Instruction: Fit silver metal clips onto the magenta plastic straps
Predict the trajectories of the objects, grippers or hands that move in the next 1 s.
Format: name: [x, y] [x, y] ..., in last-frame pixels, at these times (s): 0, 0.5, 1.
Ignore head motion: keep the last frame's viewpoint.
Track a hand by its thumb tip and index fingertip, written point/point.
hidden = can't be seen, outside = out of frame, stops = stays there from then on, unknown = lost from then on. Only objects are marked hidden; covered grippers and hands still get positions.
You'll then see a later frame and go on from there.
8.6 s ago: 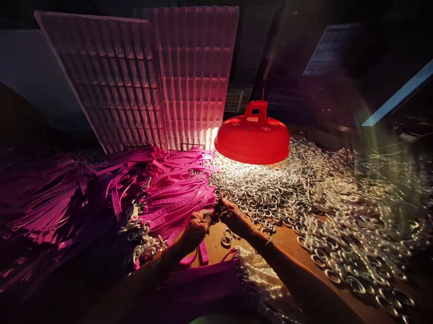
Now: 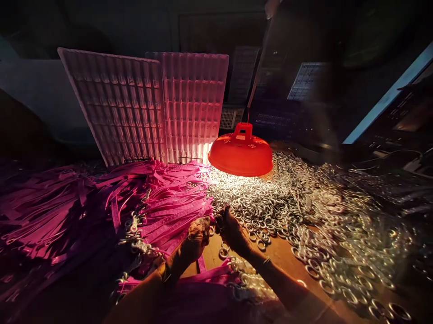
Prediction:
left hand: [208, 222]/[208, 227] [215, 227]/[213, 234] [227, 268]/[223, 286]
right hand: [218, 213]/[218, 220] [216, 215]/[219, 221] [226, 292]/[225, 281]

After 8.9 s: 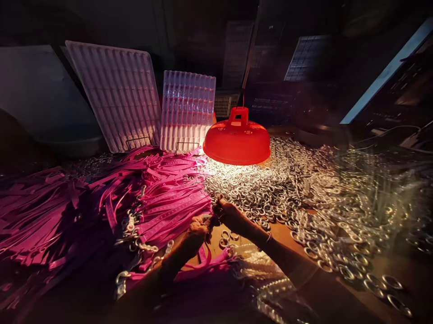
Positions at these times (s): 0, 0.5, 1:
magenta plastic strap: [205, 220] [225, 260] [223, 259]
silver metal clip: [216, 210] [232, 270] hidden
left hand: [218, 220]/[213, 226] [230, 267]/[225, 280] [233, 276]/[234, 290]
right hand: [214, 211]/[216, 212] [227, 281]/[226, 265] [230, 296]/[226, 283]

